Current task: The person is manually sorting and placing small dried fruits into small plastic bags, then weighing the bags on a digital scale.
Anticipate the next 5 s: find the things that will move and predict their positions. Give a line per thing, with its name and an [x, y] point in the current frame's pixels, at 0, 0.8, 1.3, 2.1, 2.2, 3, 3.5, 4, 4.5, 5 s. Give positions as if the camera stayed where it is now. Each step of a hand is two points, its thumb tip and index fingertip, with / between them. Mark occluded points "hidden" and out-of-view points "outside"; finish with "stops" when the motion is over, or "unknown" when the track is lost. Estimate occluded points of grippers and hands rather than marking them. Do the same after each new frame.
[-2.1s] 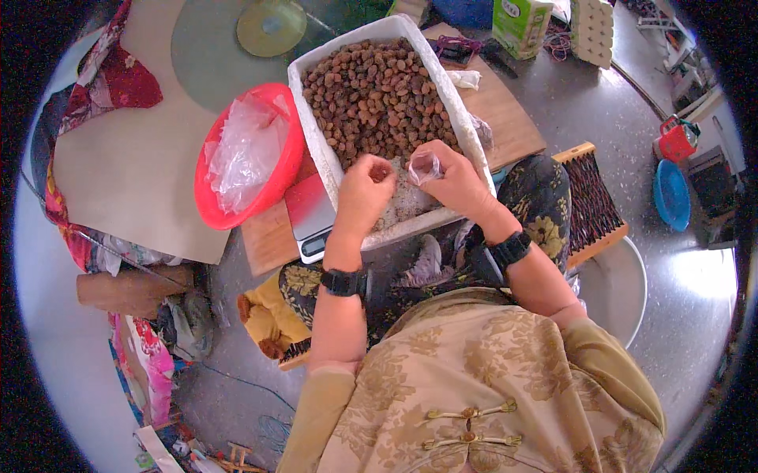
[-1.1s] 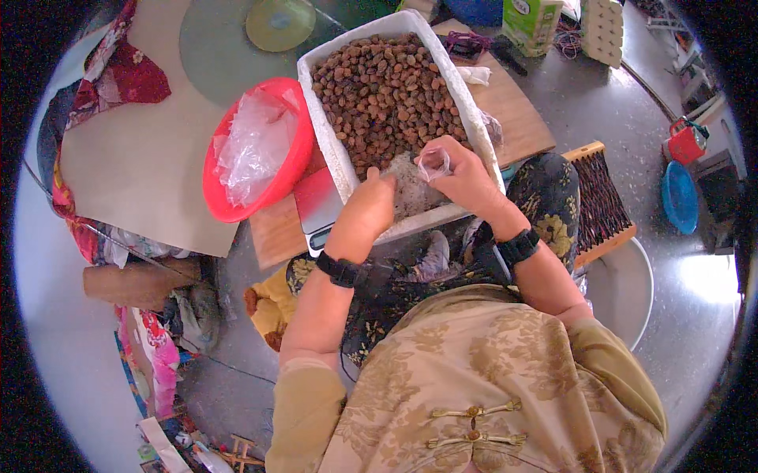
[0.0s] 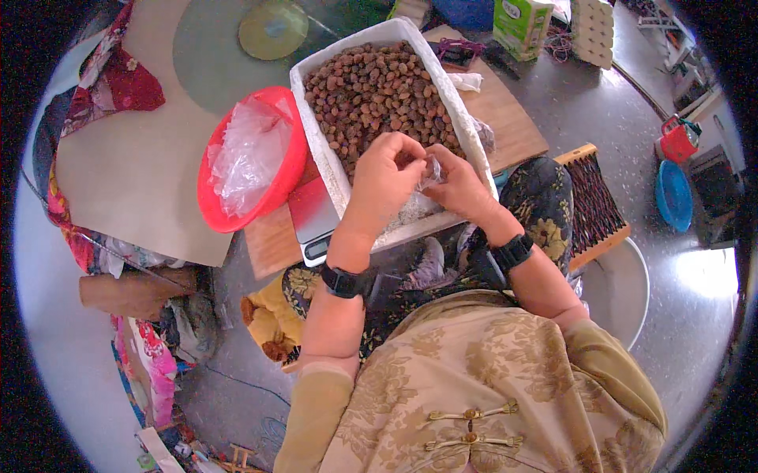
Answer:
left hand: [421, 159]/[417, 152] [377, 175]/[371, 155] [395, 177]/[389, 158] [427, 150]/[424, 152] [427, 151]/[426, 153] [388, 205]/[384, 182] [388, 201]/[385, 187] [382, 197]/[381, 181] [417, 165]/[415, 158] [429, 155]/[431, 154]

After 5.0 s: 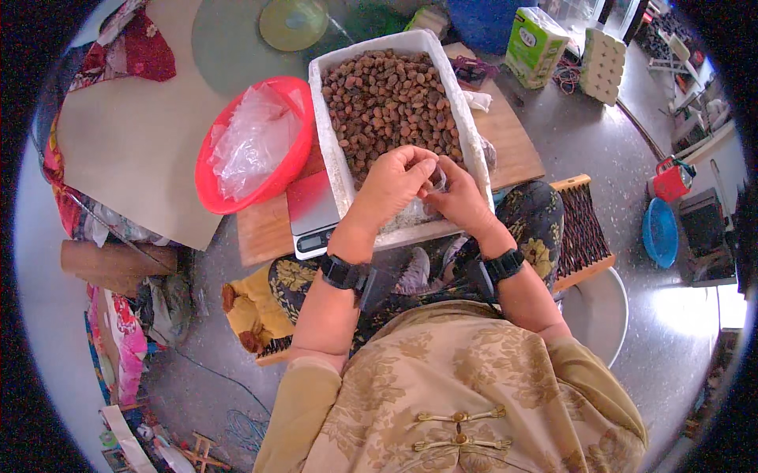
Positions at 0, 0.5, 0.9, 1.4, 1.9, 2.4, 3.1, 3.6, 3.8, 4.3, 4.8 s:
handful of brown dried fruits: hidden hidden hidden hidden hidden [397, 174] [418, 172] [431, 177] hidden hidden hidden
left hand: [433, 164]/[435, 163] [413, 155]/[420, 152] [396, 178]/[398, 159] [404, 185]/[403, 163] [403, 181]/[403, 163] [409, 182]/[399, 167] [435, 183]/[430, 169] [431, 161]/[427, 158] [421, 165]/[415, 163] [424, 171]/[420, 167] [413, 160]/[408, 155]

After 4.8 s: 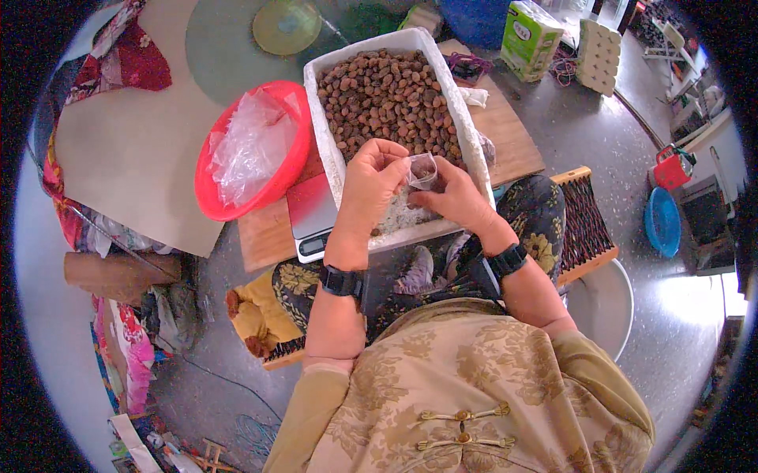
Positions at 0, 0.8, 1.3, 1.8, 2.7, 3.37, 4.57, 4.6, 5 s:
small clear plastic zip bag: [422, 173] [389, 179] [351, 185] [307, 193] [313, 210] [310, 209] stops
left hand: [409, 160]/[404, 155] [361, 157]/[377, 154] [314, 167]/[327, 159] [275, 182]/[287, 172] [287, 217]/[286, 212] [290, 226]/[287, 223] [294, 221]/[293, 217] [295, 221]/[294, 217] [299, 225]/[296, 222]
right hand: [412, 199]/[414, 169] [417, 180]/[421, 164] stops

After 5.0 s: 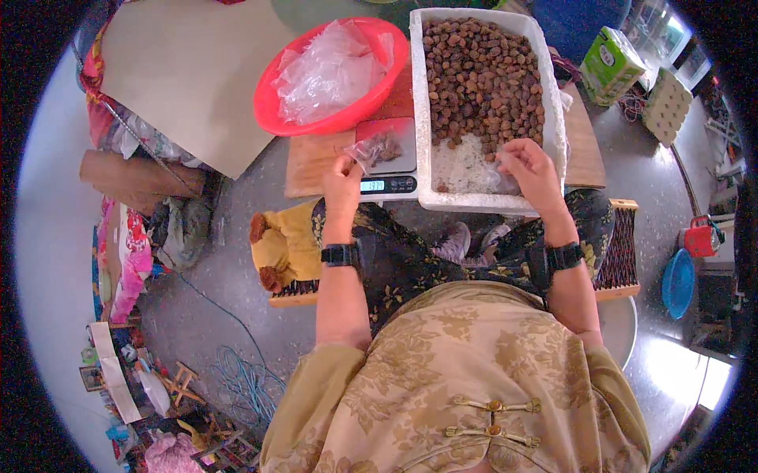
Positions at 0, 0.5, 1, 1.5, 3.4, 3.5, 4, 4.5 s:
small clear plastic zip bag: [375, 149] [379, 150] [380, 149] [382, 148] [384, 147] [380, 147] [381, 143] [504, 160]
left hand: [361, 162]/[358, 158] [345, 159]/[346, 158] [365, 159]/[358, 156] [325, 157]/[334, 158] [362, 154]/[354, 159] [344, 147]/[341, 156] [372, 135]/[372, 144] [504, 144]/[496, 148]

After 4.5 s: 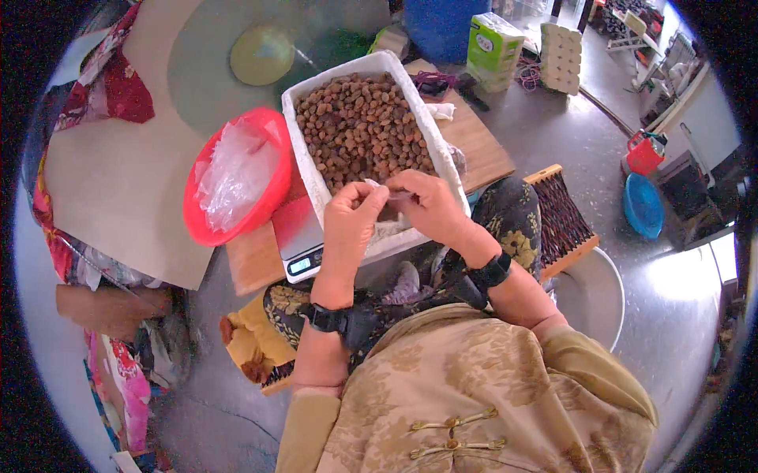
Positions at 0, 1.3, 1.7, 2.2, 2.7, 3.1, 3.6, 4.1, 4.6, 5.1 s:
small clear plastic zip bag: [386, 203] [461, 166] [458, 159] stops
small clear plastic zip bag: hidden [413, 197] [413, 197] [410, 197] [386, 203] [376, 204] [390, 210] [392, 204] [390, 210] [418, 178]
left hand: [381, 189]/[378, 194] [375, 202]/[376, 205] [376, 203]/[376, 201] [394, 213]/[393, 208] [394, 210]/[378, 187] [377, 204]/[381, 208] [388, 212]/[398, 208] [376, 203]/[375, 198] [380, 202]/[381, 201] [367, 209]/[364, 200]
right hand: [393, 201]/[389, 187] [467, 178]/[466, 158] [462, 173]/[465, 157] [429, 185]/[424, 177] [406, 194]/[406, 189] [390, 210]/[393, 180] [385, 240]/[369, 193] [384, 219]/[384, 191] [386, 225]/[381, 190] [398, 189]/[413, 178]

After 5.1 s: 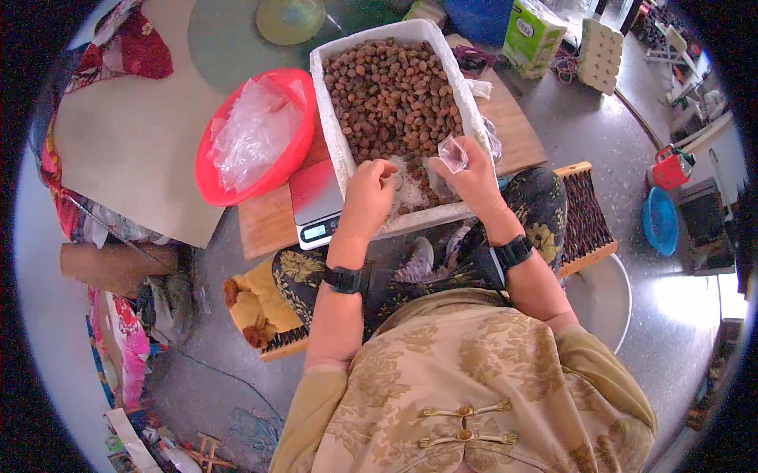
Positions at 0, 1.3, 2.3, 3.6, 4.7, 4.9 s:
small clear plastic zip bag: [452, 155] [440, 162] [441, 167] [445, 166] [441, 166] [433, 166]
handful of brown dried fruits: hidden [395, 154] [431, 168] hidden hidden hidden
left hand: [395, 179]/[393, 170] [415, 161]/[407, 147] [443, 171]/[436, 164] [418, 186]/[416, 160] [430, 156]/[420, 161] [424, 158]/[417, 164]
right hand: [431, 163]/[447, 154] [421, 176]/[440, 154] [428, 179]/[436, 152] [422, 180]/[437, 150] [427, 177]/[439, 140] [423, 179]/[434, 144]

